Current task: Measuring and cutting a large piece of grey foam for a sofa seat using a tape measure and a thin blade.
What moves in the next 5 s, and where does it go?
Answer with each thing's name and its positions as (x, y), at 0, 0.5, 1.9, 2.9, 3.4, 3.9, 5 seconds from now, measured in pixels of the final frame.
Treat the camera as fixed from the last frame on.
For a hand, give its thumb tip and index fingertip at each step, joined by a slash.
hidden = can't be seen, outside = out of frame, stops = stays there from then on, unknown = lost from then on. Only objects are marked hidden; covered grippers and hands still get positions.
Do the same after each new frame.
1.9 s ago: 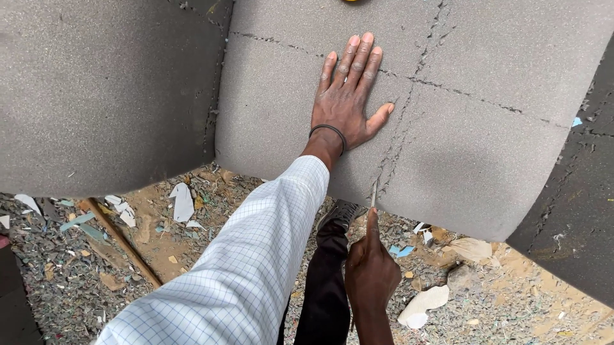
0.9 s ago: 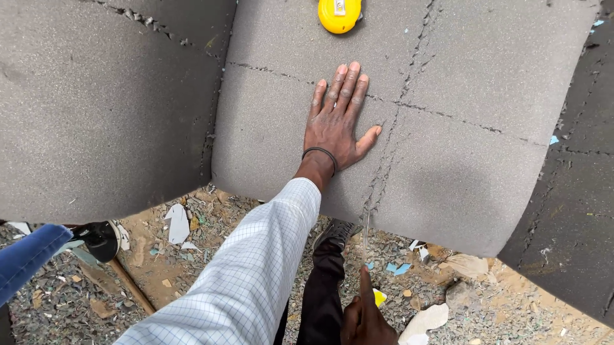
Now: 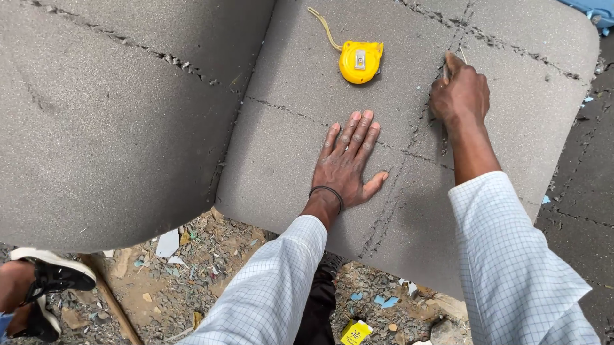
thin metal hacksaw blade: (445, 84) (409, 164) (382, 217) (372, 232) (368, 235) (360, 257) (352, 286)
right hand: (441, 86)/(451, 57) (408, 169)/(415, 142) (384, 231)/(391, 203) (373, 240)/(382, 214) (368, 239)/(373, 215) (360, 260)/(367, 235) (344, 302)/(355, 268)

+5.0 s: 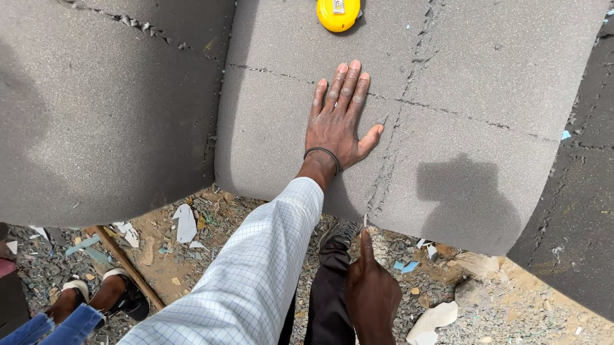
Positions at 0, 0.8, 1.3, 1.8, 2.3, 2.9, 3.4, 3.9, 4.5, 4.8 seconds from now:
thin metal hacksaw blade: (365, 249) (426, 150) (447, 74) (446, 70) (443, 70) outside outside outside outside outside
left hand: (381, 127)/(366, 74) (383, 129)/(369, 75) (384, 132)/(369, 78) (378, 94)/(366, 47) outside outside outside outside outside outside
right hand: (359, 266)/(367, 232) (421, 167)/(439, 132) (440, 89)/(464, 46) (443, 78)/(462, 43) (436, 82)/(460, 53) outside outside outside outside outside

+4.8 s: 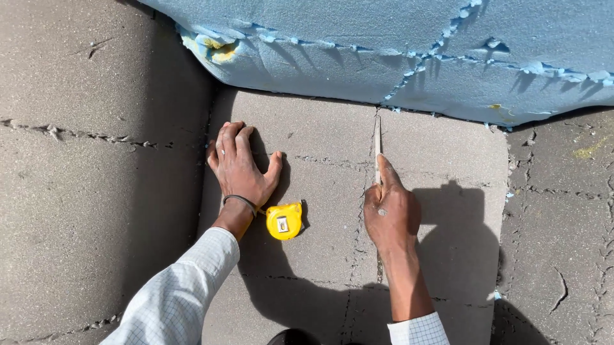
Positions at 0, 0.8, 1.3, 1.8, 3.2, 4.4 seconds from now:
thin metal hacksaw blade: (378, 180) (392, 168) (394, 163) (378, 138) (379, 223) (376, 305)
left hand: (278, 156)/(252, 129) (376, 117)/(363, 106) (375, 103)/(367, 109) (371, 110)/(368, 117) (381, 126)/(373, 99) (264, 201)/(246, 174)
right hand: (376, 196)/(384, 160) (391, 176)/(394, 141) (390, 164)/(391, 134) (377, 138)/(381, 116) (375, 220)/(376, 189) (377, 322)/(369, 273)

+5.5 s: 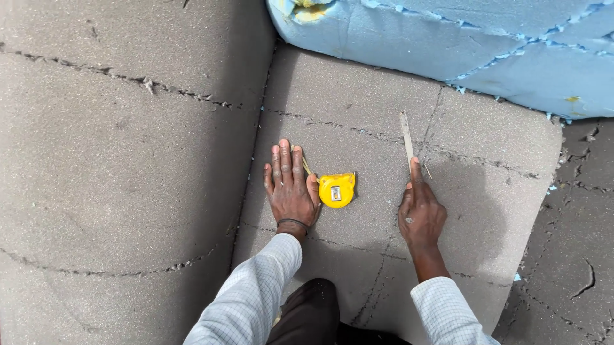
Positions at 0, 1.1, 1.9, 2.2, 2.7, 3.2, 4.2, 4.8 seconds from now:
thin metal hacksaw blade: (413, 171) (417, 174) (417, 180) (420, 178) (420, 170) (422, 160) (424, 164) (425, 176)
left hand: (314, 174)/(299, 147) (301, 187)/(273, 171) (303, 249)/(256, 246) (304, 249)/(257, 245) (305, 247)/(257, 243) (309, 234)/(254, 237) (311, 236)/(240, 221) (302, 244)/(250, 223)
right hand: (412, 191)/(417, 159) (416, 180)/(420, 155) (416, 183)/(420, 164) (422, 185)/(422, 163) (423, 176)/(419, 160) (413, 163)/(424, 143) (421, 170)/(428, 143) (423, 183)/(425, 152)

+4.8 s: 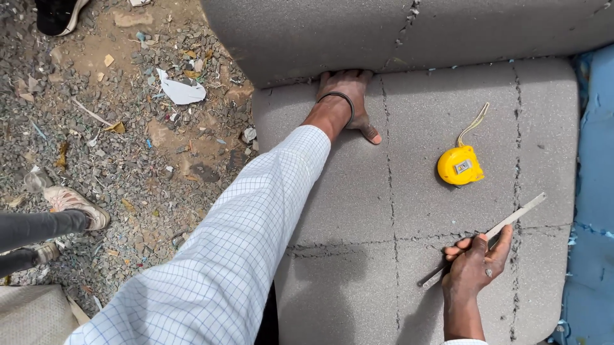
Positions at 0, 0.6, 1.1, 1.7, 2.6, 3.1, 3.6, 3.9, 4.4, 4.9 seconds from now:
thin metal hacksaw blade: (485, 238) (486, 194) (421, 89) (387, 73) (386, 68) (387, 72) (389, 78) (381, 79) (386, 88) (384, 98)
left hand: (382, 144)/(370, 80) (382, 144)/(358, 115) (383, 141)/(364, 115) (381, 142)/(365, 114) (372, 126)/(374, 106) (368, 124)/(378, 79) (368, 119)/(379, 100) (368, 118)/(380, 80) (385, 140)/(380, 72) (376, 157)/(361, 116)
right hand: (481, 238)/(511, 228) (481, 199)/(503, 167) (449, 102)/(413, 86) (413, 78)/(416, 87) (413, 74)/(390, 72) (412, 86)/(391, 75) (415, 89)/(394, 80) (412, 96)/(406, 97) (390, 99)/(389, 88) (403, 129)/(392, 102)

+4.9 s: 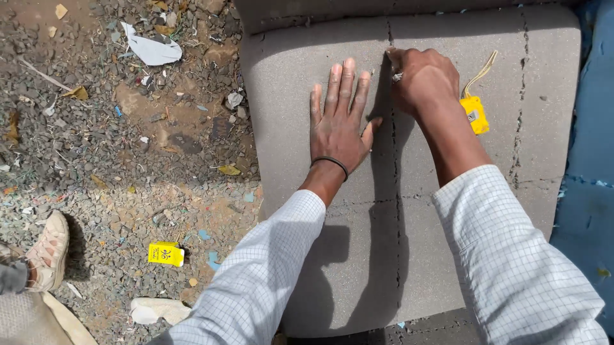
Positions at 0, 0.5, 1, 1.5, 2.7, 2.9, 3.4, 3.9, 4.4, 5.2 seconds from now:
thin metal hacksaw blade: (389, 53) (387, 63) (389, 75) (391, 87) (395, 127) (396, 130) (397, 142) (401, 162) (405, 177) (414, 205)
left hand: (379, 119)/(365, 72) (382, 118)/(366, 73) (378, 121)/(365, 75) (383, 118)/(368, 74) (384, 122)/(366, 76) (384, 121)/(367, 75) (382, 118)/(366, 76) (382, 118)/(366, 77) (383, 117)/(365, 76) (385, 189)/(362, 146)
right hand: (408, 86)/(395, 58) (404, 99)/(391, 56) (399, 110)/(391, 72) (399, 124)/(393, 88) (403, 167)/(394, 131) (415, 180)/(398, 133) (421, 186)/(399, 139) (418, 206)/(403, 157) (429, 228)/(405, 178) (425, 240)/(415, 199)

